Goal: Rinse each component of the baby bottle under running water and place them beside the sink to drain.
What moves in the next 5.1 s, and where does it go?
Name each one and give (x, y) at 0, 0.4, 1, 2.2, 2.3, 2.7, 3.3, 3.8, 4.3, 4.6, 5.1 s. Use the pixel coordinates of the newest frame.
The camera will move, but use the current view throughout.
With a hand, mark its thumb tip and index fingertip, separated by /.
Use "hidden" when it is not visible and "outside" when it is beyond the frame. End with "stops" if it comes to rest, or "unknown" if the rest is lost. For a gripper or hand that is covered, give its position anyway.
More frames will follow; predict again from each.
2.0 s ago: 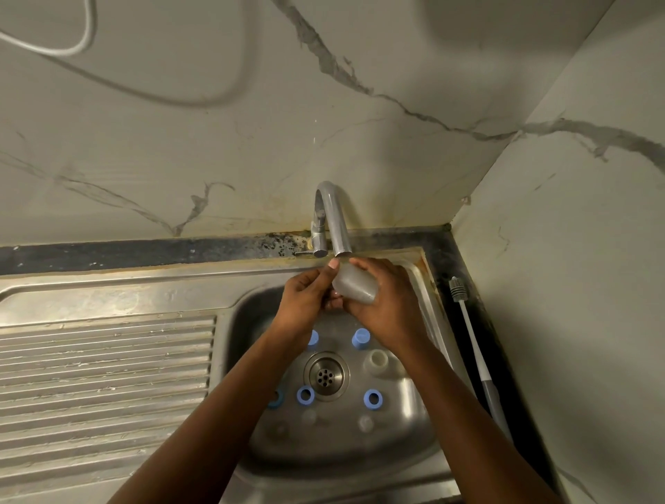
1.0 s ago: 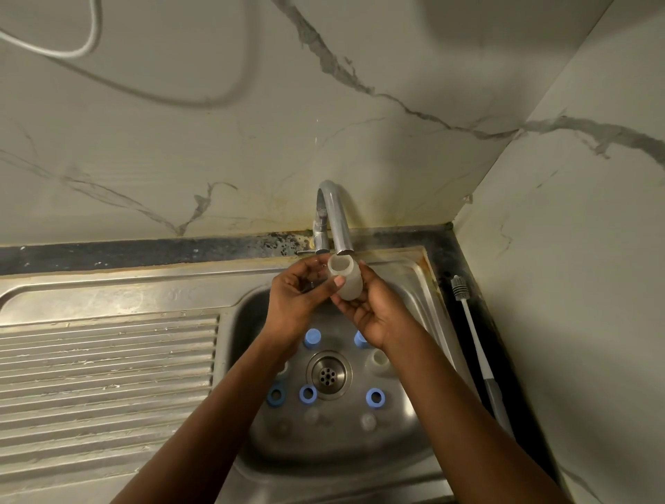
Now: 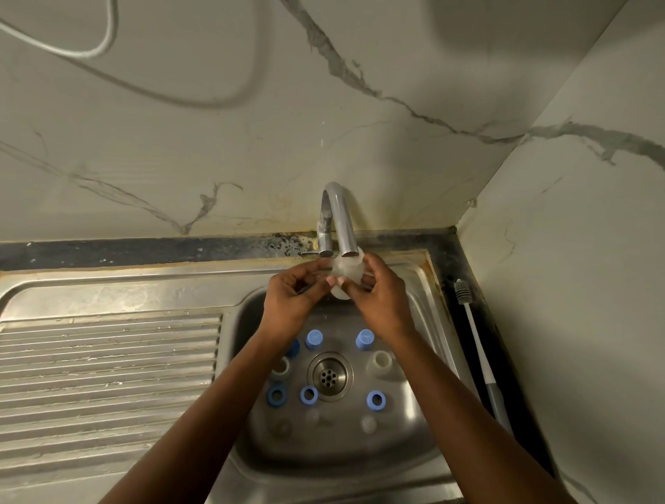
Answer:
translucent baby bottle: (347, 275) (341, 289) (342, 285) (344, 282) (344, 277) (346, 268) (342, 283) (345, 292) (328, 322) (342, 320) (304, 326)
left hand: (327, 279)/(327, 262) (310, 276)/(318, 267) (311, 280)/(319, 269) (321, 286)/(329, 279) (323, 285)/(327, 273) (326, 261)/(336, 257) (307, 284)/(322, 288) (306, 283)/(319, 286) (305, 289)/(316, 292) (320, 311)/(327, 303) (312, 346)/(298, 310)
right hand: (334, 283)/(349, 254) (333, 294)/(345, 263) (333, 296)/(345, 266) (347, 269)/(347, 271) (349, 262)/(346, 265) (358, 255)/(347, 264) (331, 296)/(346, 270) (337, 309)/(349, 279) (331, 316)/(331, 314) (351, 312)/(335, 327) (320, 315)/(305, 335)

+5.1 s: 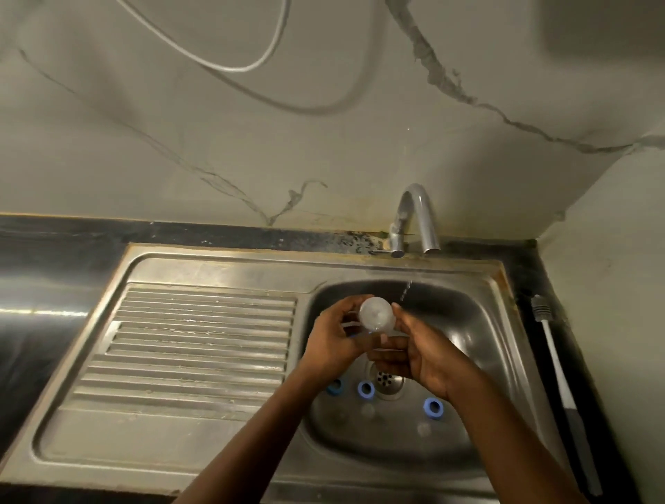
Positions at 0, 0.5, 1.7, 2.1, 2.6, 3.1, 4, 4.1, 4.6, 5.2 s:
translucent baby bottle: (377, 316) (275, 315) (245, 316) stops
light blue bottle cap: (373, 337) (373, 337) (373, 337) (373, 337) (373, 337) (368, 329) (405, 282) (404, 282) (411, 269) (405, 276)
left hand: (385, 334)/(374, 300) (285, 330)/(265, 300) (248, 336)/(223, 304) (260, 345)/(252, 344) (340, 351)/(338, 349) (342, 353)/(341, 351) (393, 289)/(395, 272) (400, 282)/(403, 270) (398, 266)/(412, 273) (397, 274)/(410, 279)
right hand: (392, 307)/(375, 325) (279, 340)/(284, 304) (248, 340)/(257, 301) (277, 339)/(282, 308) (367, 340)/(368, 323) (374, 332)/(372, 324) (409, 282)/(412, 267) (410, 277)/(413, 262) (424, 264)/(422, 253) (420, 265)/(415, 257)

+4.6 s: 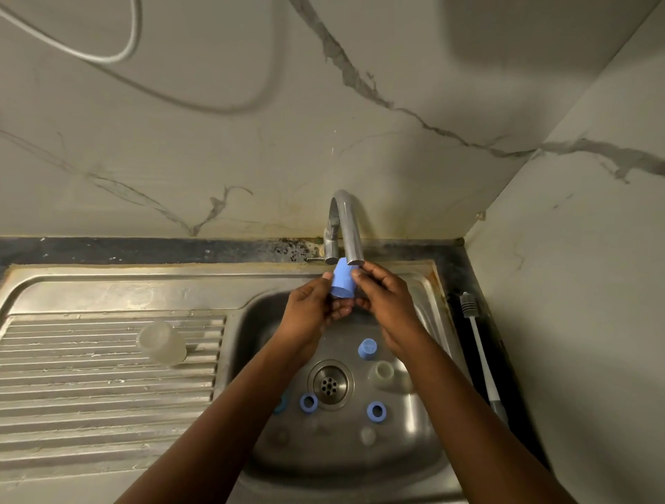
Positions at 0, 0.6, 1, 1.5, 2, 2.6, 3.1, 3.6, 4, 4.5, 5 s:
light blue bottle cap: (344, 279) (337, 287) (336, 291) (349, 275) (342, 281) (342, 295) (346, 288) (349, 275) (343, 284) (347, 286) (325, 333)
left hand: (329, 276)/(344, 282) (327, 286)/(342, 290) (320, 289)/(345, 307) (342, 297)/(344, 270) (344, 291)/(346, 274) (309, 291)/(314, 281) (312, 294)/(322, 287) (314, 289)/(322, 282) (313, 290)/(320, 283) (309, 293)/(315, 286) (290, 308)/(295, 301)
right hand: (355, 273)/(354, 261) (350, 275)/(346, 266) (340, 277)/(338, 274) (355, 270)/(341, 278) (338, 297)/(340, 270) (335, 301)/(344, 283) (353, 280)/(336, 291) (357, 269)/(346, 274) (336, 288)/(346, 272) (344, 288)/(347, 286) (318, 317)/(328, 325)

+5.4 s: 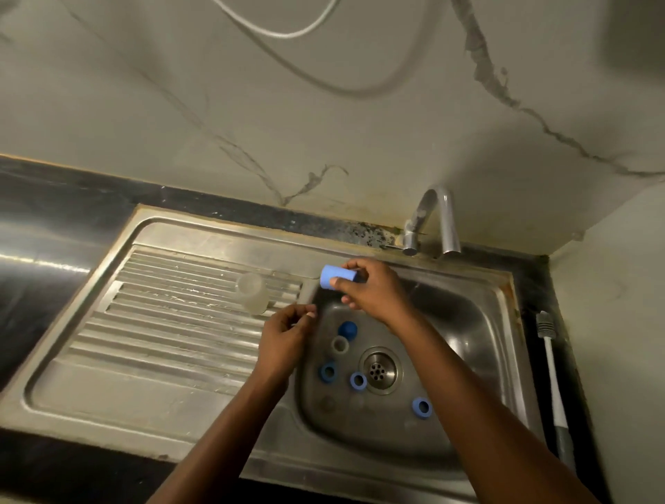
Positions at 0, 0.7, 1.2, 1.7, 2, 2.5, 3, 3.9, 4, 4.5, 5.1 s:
light blue bottle cap: (337, 277) (270, 271) (267, 276) stops
light blue screw ring: (357, 381) (357, 381) (357, 381) (357, 381) (357, 381) (354, 380) (392, 302) (429, 269) (429, 267) (434, 267) (423, 263)
left hand: (310, 313)/(320, 312) (266, 328)/(273, 323) (275, 329)/(284, 327) (329, 344)/(336, 346) (344, 352)/(349, 352) (337, 360)/(343, 359) (365, 337)/(371, 336) (432, 262)/(437, 274) (428, 257)/(431, 270) (427, 263)/(434, 265) (415, 258)/(424, 271)
right hand: (333, 280)/(341, 267) (272, 286)/(264, 258) (296, 290)/(286, 257) (371, 351)/(364, 348) (361, 380)/(362, 385) (353, 388)/(354, 393) (388, 306)/(390, 309) (438, 257)/(426, 271) (443, 256)/(427, 267) (444, 264)/(445, 257) (441, 261)/(433, 254)

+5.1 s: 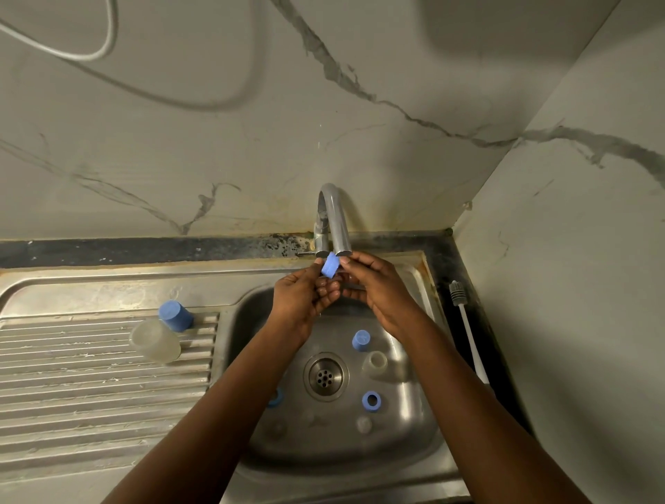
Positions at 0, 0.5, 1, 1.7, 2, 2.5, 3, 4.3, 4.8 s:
light blue screw ring: (330, 265) (343, 269) (337, 269) (330, 278) (325, 266) (333, 269) (327, 287) (137, 402) (133, 404)
left hand: (320, 263)/(332, 273) (332, 261)/(345, 266) (324, 259)/(342, 264) (323, 274)/(322, 274) (312, 270)/(315, 266) (316, 265)/(332, 271) (329, 290)/(323, 276) (160, 402)/(140, 388) (170, 398)/(144, 380)
right hand: (344, 261)/(336, 255) (348, 264)/(345, 259) (339, 270)/(339, 258) (340, 280)/(330, 275) (335, 268)/(331, 258) (343, 268)/(341, 258) (334, 294)/(328, 275) (202, 396)/(195, 379) (219, 393)/(211, 377)

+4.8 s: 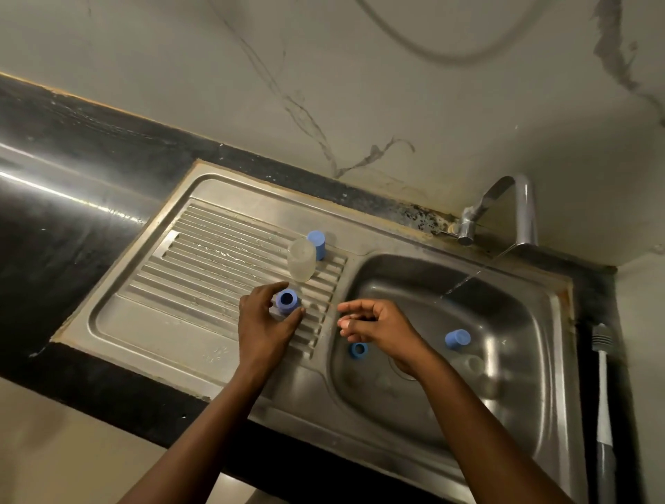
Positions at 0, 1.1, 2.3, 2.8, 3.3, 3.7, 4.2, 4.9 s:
light blue screw ring: (286, 301) (305, 300) stops
left hand: (303, 311)/(289, 287) (385, 357)/(381, 343) (488, 252)/(485, 275) (498, 264)/(494, 260) (497, 264)/(490, 248) (490, 255)/(493, 259) (472, 252)/(482, 269) (474, 254)/(481, 265)
right hand: (343, 325)/(339, 309) (392, 382)/(386, 371) (501, 254)/(492, 269) (501, 265)/(497, 257) (510, 258)/(496, 255) (509, 256)/(498, 254) (502, 259)/(492, 255) (504, 255)/(492, 256)

